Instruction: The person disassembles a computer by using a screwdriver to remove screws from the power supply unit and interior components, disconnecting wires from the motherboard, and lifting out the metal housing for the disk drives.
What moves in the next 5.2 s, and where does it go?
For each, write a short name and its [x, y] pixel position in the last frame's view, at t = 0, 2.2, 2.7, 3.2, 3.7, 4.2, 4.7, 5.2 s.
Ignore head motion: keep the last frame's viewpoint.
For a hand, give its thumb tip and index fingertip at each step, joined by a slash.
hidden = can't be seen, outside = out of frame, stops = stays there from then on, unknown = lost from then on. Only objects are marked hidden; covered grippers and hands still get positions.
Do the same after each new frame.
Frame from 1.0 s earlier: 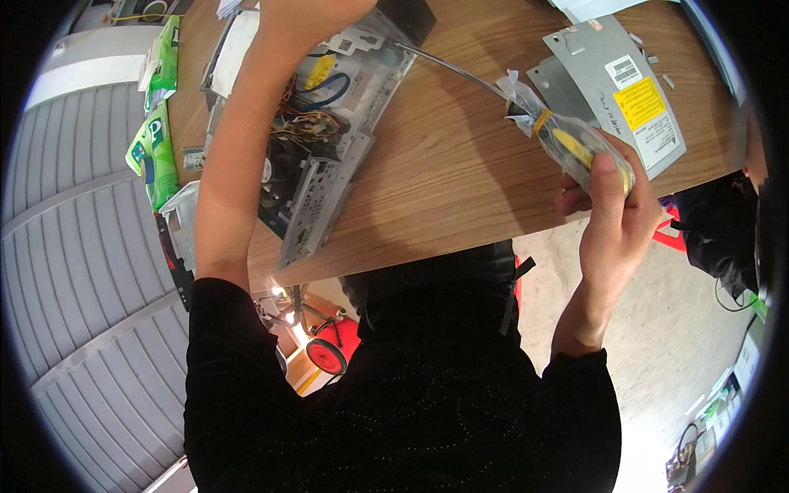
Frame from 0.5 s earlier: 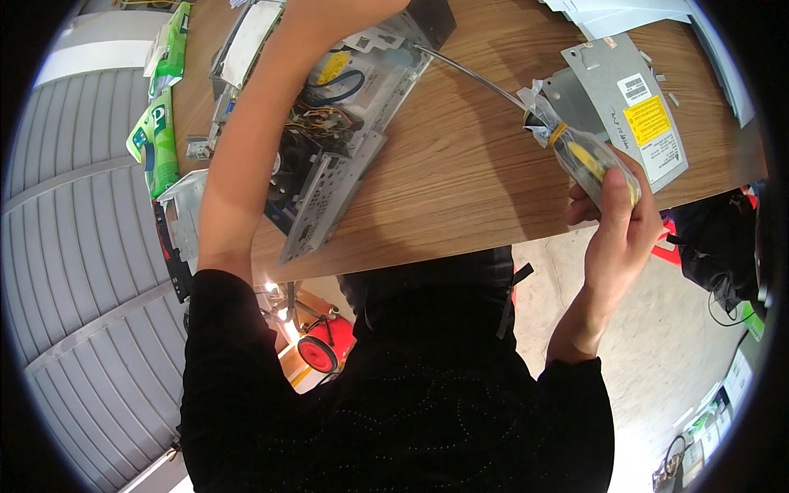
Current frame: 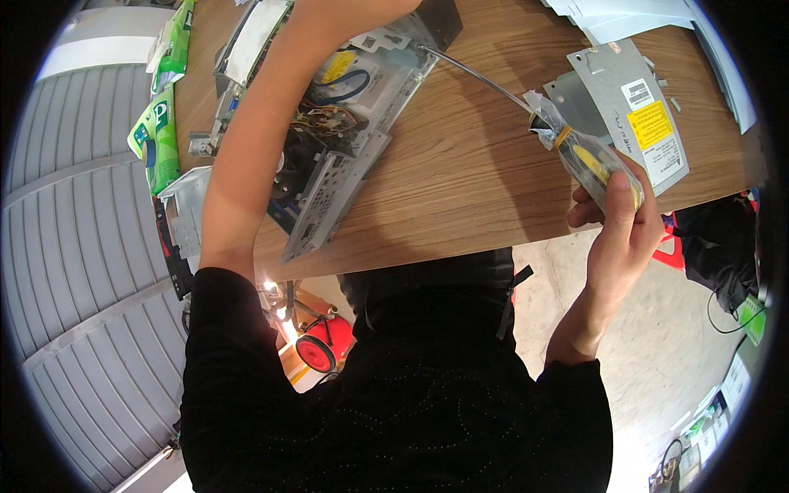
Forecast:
yellow-handled screwdriver wrapped in plastic: [558, 133] [557, 135] [546, 141] [547, 135] [544, 141] [559, 140] [570, 125] [576, 133]
open desktop computer chassis: [328, 113] hidden [327, 115] [327, 109] [328, 106] [312, 104] [304, 100] [304, 101]
right hand: [617, 167]/[601, 151] [612, 172]/[598, 154] [601, 180]/[586, 157] [591, 186]/[593, 167] [573, 200]/[602, 177] [607, 181]/[597, 176] [629, 170]/[608, 168] [630, 171]/[617, 169]

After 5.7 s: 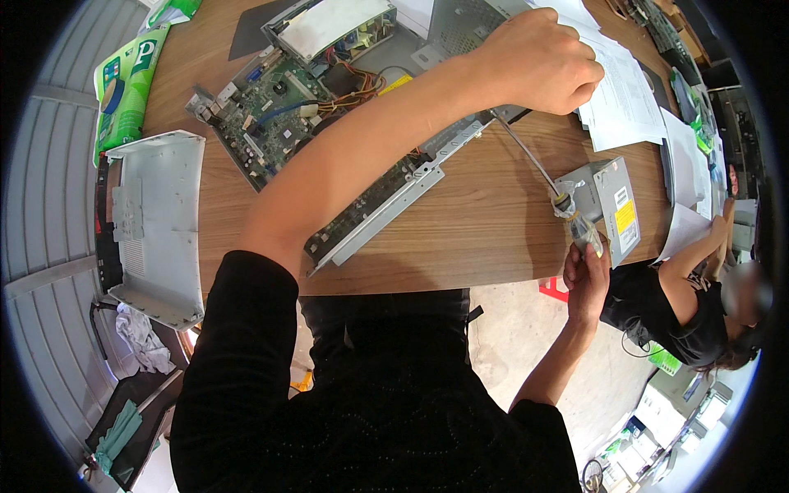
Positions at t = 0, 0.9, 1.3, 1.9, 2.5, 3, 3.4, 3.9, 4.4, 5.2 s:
yellow-handled screwdriver wrapped in plastic: [562, 201] [561, 199] [561, 199] [571, 215] [574, 231] [583, 237] [574, 228] [559, 201] [549, 198] [550, 202]
left hand: [588, 85]/[576, 78] [587, 85]/[570, 81] [585, 84]/[573, 80] [600, 113]/[597, 90] [410, 126]/[425, 89] [391, 206]/[398, 165] [465, 208]/[482, 181] [526, 190]/[528, 179] [515, 189]/[529, 174] [513, 176]/[524, 164]
right hand: [610, 238]/[583, 230] [592, 232]/[578, 227] [592, 229]/[576, 228] [600, 233]/[589, 230] [597, 254]/[591, 239] [603, 254]/[591, 246] [606, 248]/[587, 244] [591, 237]/[577, 225] [582, 249]/[579, 235] [594, 248]/[567, 250]

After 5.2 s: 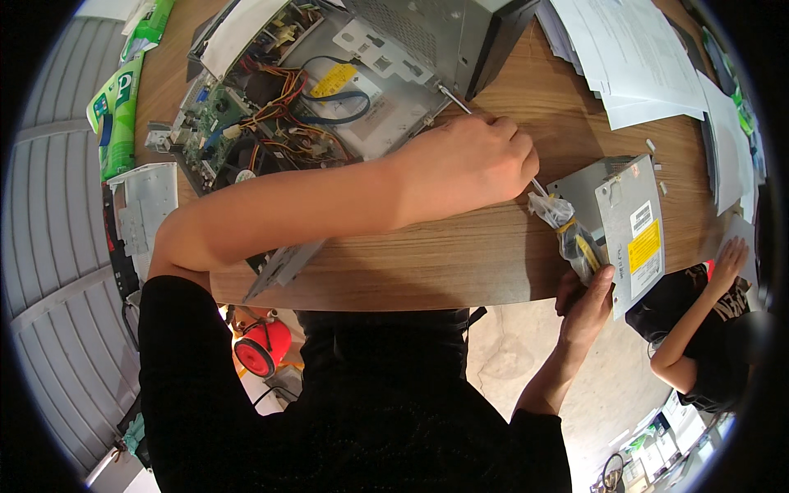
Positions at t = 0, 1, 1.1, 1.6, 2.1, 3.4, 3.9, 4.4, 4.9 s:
yellow-handled screwdriver wrapped in plastic: [549, 203] [553, 200] [559, 197] [553, 204] [552, 202] [554, 194] [553, 194] [568, 199] [571, 193]
left hand: [491, 172]/[506, 155] [487, 165]/[499, 150] [487, 164]/[497, 148] [483, 168]/[493, 154] [495, 161]/[500, 150] [503, 168]/[507, 159] [497, 170]/[499, 161] [508, 171]/[509, 161] [506, 165]/[505, 162]
right hand: [607, 267]/[576, 261] [600, 262]/[575, 260] [601, 272]/[583, 258] [590, 277]/[595, 242] [602, 264]/[576, 258] [606, 243]/[586, 245] [604, 232]/[577, 238] [624, 235]/[590, 245] [629, 236]/[589, 250]

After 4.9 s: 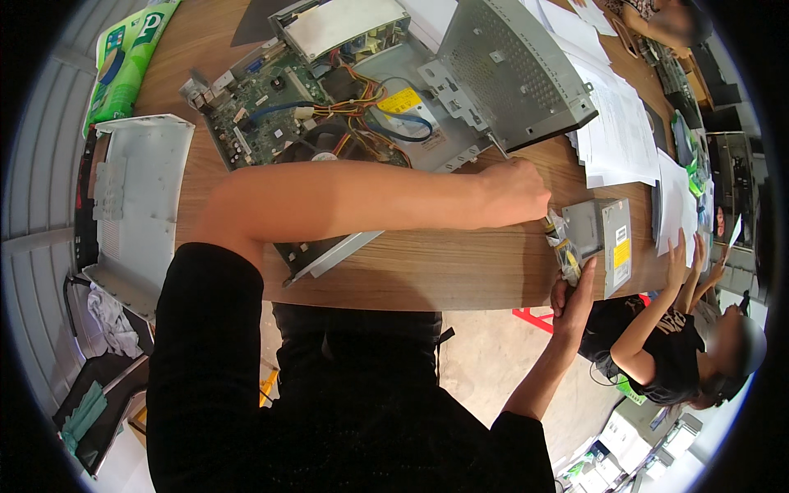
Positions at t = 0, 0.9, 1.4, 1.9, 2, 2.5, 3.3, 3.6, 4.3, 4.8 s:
yellow-handled screwdriver wrapped in plastic: [554, 229] [554, 232] [574, 293] [567, 325] [567, 316] [556, 311] [504, 287] [543, 241] [601, 271] [662, 306]
open desktop computer chassis: [350, 122] [350, 122] [350, 122] [350, 122] [350, 122] [350, 122] [334, 119] [344, 113] [398, 161] [398, 156]
perforated metal power supply cover with yellow label: [602, 245] [602, 245] [602, 245] [602, 245] [602, 245] [553, 284] [457, 141] [477, 89] [593, 136] [739, 236]
left hand: [512, 203]/[511, 201] [516, 209]/[513, 207] [530, 229]/[538, 216] [392, 360]/[398, 340] [368, 368]/[387, 343] [344, 355]/[345, 291] [315, 295]/[309, 277] [319, 287]/[310, 276] [415, 369]/[432, 343] [220, 175]/[234, 179]
right hand: [592, 263]/[559, 274] [585, 263]/[575, 259] [608, 331]/[597, 315] [620, 278]/[604, 274] [616, 273]/[605, 271] [543, 363]/[551, 334] [490, 224]/[513, 239] [512, 143]/[517, 150] [668, 236]/[649, 203] [735, 349]/[734, 310]

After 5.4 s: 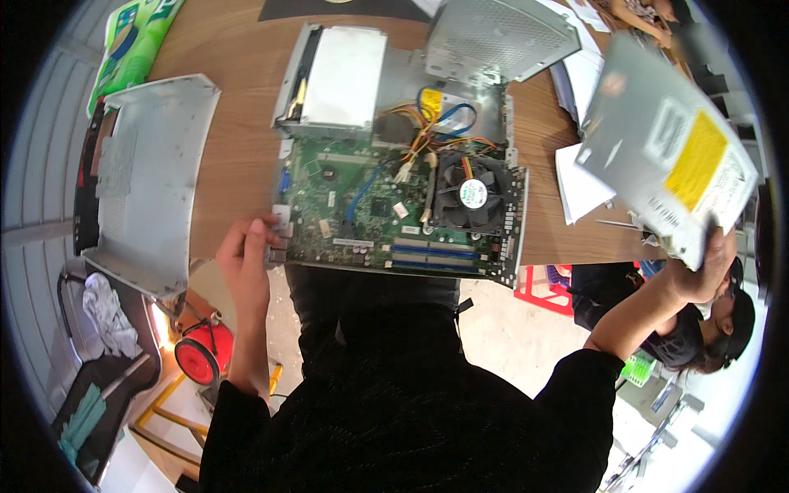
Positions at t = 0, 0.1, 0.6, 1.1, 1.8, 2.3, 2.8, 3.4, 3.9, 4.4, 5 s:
yellow-handled screwdriver wrapped in plastic: [646, 230] [645, 228] [640, 214] [631, 192] [602, 237] [579, 240] hidden hidden hidden [564, 257] [548, 250]
perforated metal power supply cover with yellow label: [666, 150] [611, 157] [470, 175] [478, 209] [484, 177] [479, 171] [465, 195] [439, 262] [439, 257] [201, 146] [121, 212]
left hand: [251, 223]/[267, 230] [254, 223]/[266, 224] [386, 247]/[373, 189] [414, 260]/[408, 195] [425, 252]/[394, 127] [451, 216]/[409, 75] [423, 256]/[428, 141] [396, 328]/[379, 208] [407, 302]/[394, 193] [157, 202]/[177, 169] [93, 235]/[110, 225]
right hand: [715, 237]/[719, 199] [664, 220]/[668, 194] [537, 248]/[558, 239] [554, 294]/[570, 272] [559, 245]/[575, 227] [544, 233]/[558, 230] [532, 257]/[540, 248] [532, 295]/[540, 278] [516, 306]/[516, 286] [564, 235]/[562, 198] [551, 179]/[536, 170]

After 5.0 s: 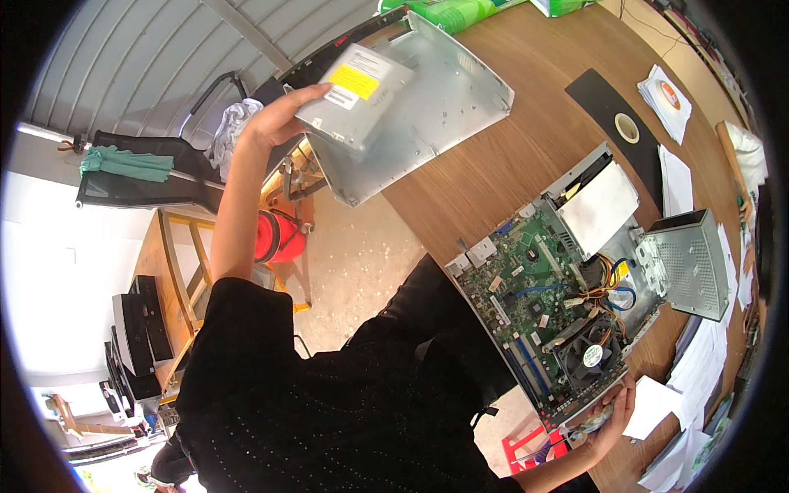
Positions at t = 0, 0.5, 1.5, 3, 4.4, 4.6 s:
yellow-handled screwdriver wrapped in plastic: [577, 431] [569, 428] [569, 426] [569, 432] [588, 423] [589, 420]
perforated metal power supply cover with yellow label: [355, 96] [337, 113] [368, 121] stops
metal drive bracket with round holes: [385, 66] [385, 66] [446, 55] [581, 348] [591, 355] [590, 355]
left hand: [326, 85]/[340, 95] [347, 61]/[352, 57] [391, 23]/[407, 16] [577, 309]/[587, 302] [571, 333]/[569, 321] [571, 332]/[570, 322]
right hand: [626, 389]/[624, 374] [614, 386]/[609, 371] [618, 387]/[612, 373] [582, 404]/[587, 390] [581, 394]/[611, 386] [581, 393]/[611, 384]

